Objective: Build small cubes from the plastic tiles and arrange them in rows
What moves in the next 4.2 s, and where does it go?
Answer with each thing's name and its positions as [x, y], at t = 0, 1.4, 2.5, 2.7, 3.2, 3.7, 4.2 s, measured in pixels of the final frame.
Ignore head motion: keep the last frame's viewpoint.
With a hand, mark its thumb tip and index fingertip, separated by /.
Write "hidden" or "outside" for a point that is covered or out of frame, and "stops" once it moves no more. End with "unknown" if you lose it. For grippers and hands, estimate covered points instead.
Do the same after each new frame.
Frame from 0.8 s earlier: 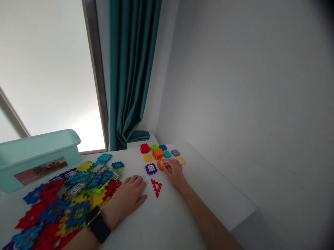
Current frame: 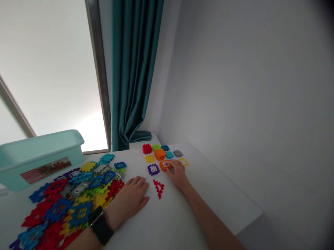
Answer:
blue square tile: [121, 165] [121, 165] [119, 167] [119, 169] [123, 166] [113, 174] [106, 186]
left hand: [147, 198]/[149, 191] [144, 194]/[146, 187] [97, 190]/[103, 185] [98, 191]/[104, 186] [98, 191]/[104, 185] [103, 190]/[104, 172] [103, 196]/[105, 179]
right hand: [168, 169]/[166, 165] [166, 172]/[162, 168] [128, 169]/[119, 167] [126, 172]/[121, 170] [127, 171]/[125, 166] [121, 181]/[115, 172] [116, 192]/[108, 180]

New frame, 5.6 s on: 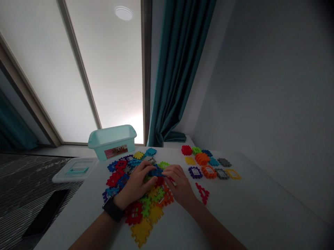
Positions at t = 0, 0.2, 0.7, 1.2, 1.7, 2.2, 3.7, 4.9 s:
left hand: [155, 177]/[157, 171] [155, 178]/[157, 167] [157, 184]/[158, 170] [154, 178]/[153, 167] [154, 179]/[154, 167] [153, 180]/[153, 168] [151, 179]/[158, 171] [148, 179]/[157, 168]
right hand: [166, 177]/[161, 177] [166, 174]/[162, 173] [164, 173]/[160, 170] [164, 180]/[159, 165] [165, 179]/[159, 168] [165, 180]/[159, 169] [164, 184]/[159, 175] [165, 179]/[161, 179]

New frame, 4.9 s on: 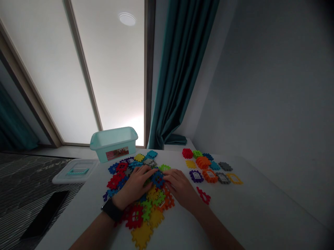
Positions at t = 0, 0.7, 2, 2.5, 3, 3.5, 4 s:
left hand: [149, 182]/[158, 171] [149, 178]/[153, 175] [155, 176]/[155, 182] [156, 177]/[156, 181] [158, 183]/[159, 175] [157, 185]/[154, 173] [162, 185]/[158, 173]

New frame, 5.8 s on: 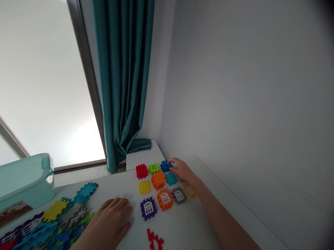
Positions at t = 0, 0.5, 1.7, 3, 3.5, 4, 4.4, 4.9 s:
blue square tile: [166, 165] [166, 166] [165, 167] [155, 178] stops
gray tile with white window: hidden hidden hidden [89, 236] [88, 234] outside outside outside
left hand: [126, 223]/[134, 217] [126, 223]/[133, 217] [124, 222]/[132, 213] outside outside/[63, 243] outside outside outside
right hand: [170, 169]/[167, 163] [170, 170]/[166, 164] [163, 169]/[159, 166] [88, 242]/[91, 236] [94, 234]/[96, 237] outside/[80, 246] outside/[76, 245] outside/[73, 248]

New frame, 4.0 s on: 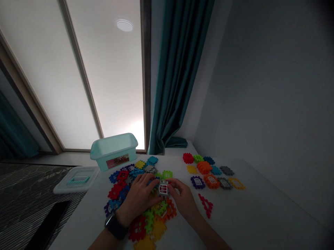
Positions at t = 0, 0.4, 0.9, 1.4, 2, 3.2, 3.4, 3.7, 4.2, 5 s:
gray tile with white window: [163, 188] [163, 187] [162, 188] [160, 191] [158, 195] [159, 185] [158, 186] [159, 185] [162, 188] [160, 192]
left hand: [159, 197]/[159, 184] [158, 196]/[159, 183] [155, 196]/[158, 181] [153, 196]/[159, 183] [150, 194]/[159, 185] [151, 193]/[154, 180] [151, 193]/[154, 180] [152, 192]/[154, 179] [155, 189]/[155, 191] [156, 189]/[153, 200]
right hand: [168, 184]/[165, 182] [171, 186]/[165, 179] [169, 194]/[163, 181] [167, 194]/[160, 184] [166, 202]/[161, 194] [168, 193]/[164, 189] [168, 193]/[163, 190] [170, 192]/[165, 190] [173, 191]/[169, 189] [169, 188]/[168, 192]

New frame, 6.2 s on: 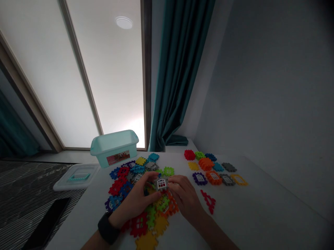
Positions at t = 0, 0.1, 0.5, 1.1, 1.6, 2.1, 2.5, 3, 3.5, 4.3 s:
gray tile with white window: [162, 184] [161, 181] [163, 183] [163, 183] [163, 185] [181, 189] [206, 190] [231, 180] [228, 178] [226, 179]
left hand: [158, 193]/[159, 176] [157, 192]/[159, 176] [158, 192]/[162, 178] [157, 191]/[156, 177] [161, 194]/[156, 181] [181, 201]/[175, 187] [201, 198]/[200, 184] [193, 201]/[196, 197] [192, 200]/[194, 201] [193, 202]/[193, 201]
right hand: [172, 190]/[166, 189] [172, 189]/[167, 190] [168, 192]/[165, 185] [168, 191]/[164, 186] [169, 193]/[165, 184] [188, 199]/[183, 190] [212, 200]/[207, 191] [235, 189]/[231, 182] [232, 183]/[228, 178] [231, 184]/[226, 179]

